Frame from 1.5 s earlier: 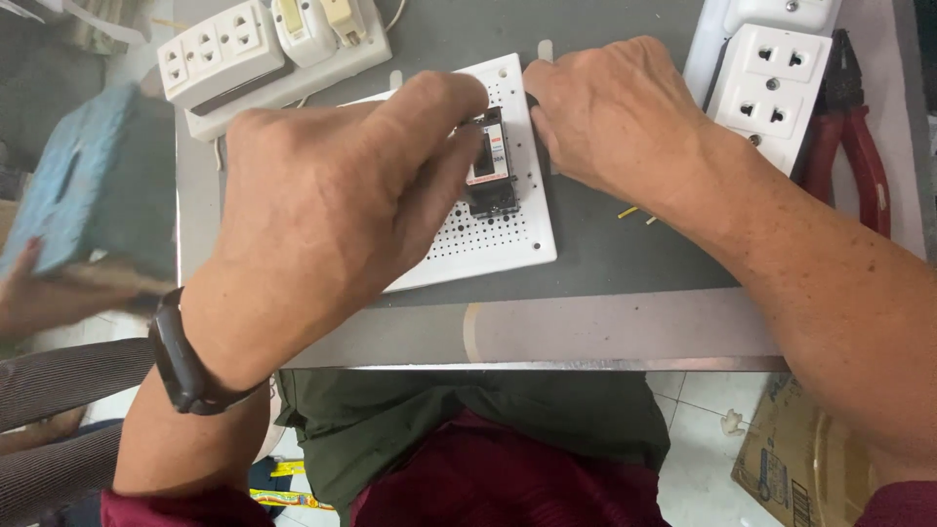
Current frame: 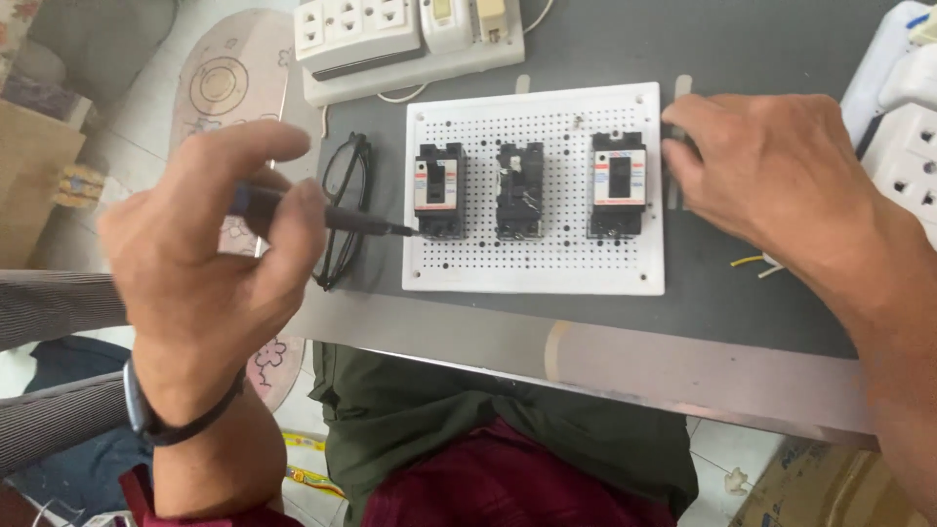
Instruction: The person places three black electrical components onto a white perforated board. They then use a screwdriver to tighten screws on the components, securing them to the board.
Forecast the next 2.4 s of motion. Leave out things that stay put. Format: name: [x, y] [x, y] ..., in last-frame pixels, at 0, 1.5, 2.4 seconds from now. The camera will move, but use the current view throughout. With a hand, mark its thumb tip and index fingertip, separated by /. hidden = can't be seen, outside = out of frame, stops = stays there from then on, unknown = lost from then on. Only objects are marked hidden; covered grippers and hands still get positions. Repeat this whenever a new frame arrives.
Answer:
black screwdriver: [315, 214] hidden [355, 180]
left hand: [295, 172]/[299, 151] [396, 205]/[438, 187] [419, 151]/[369, 143]

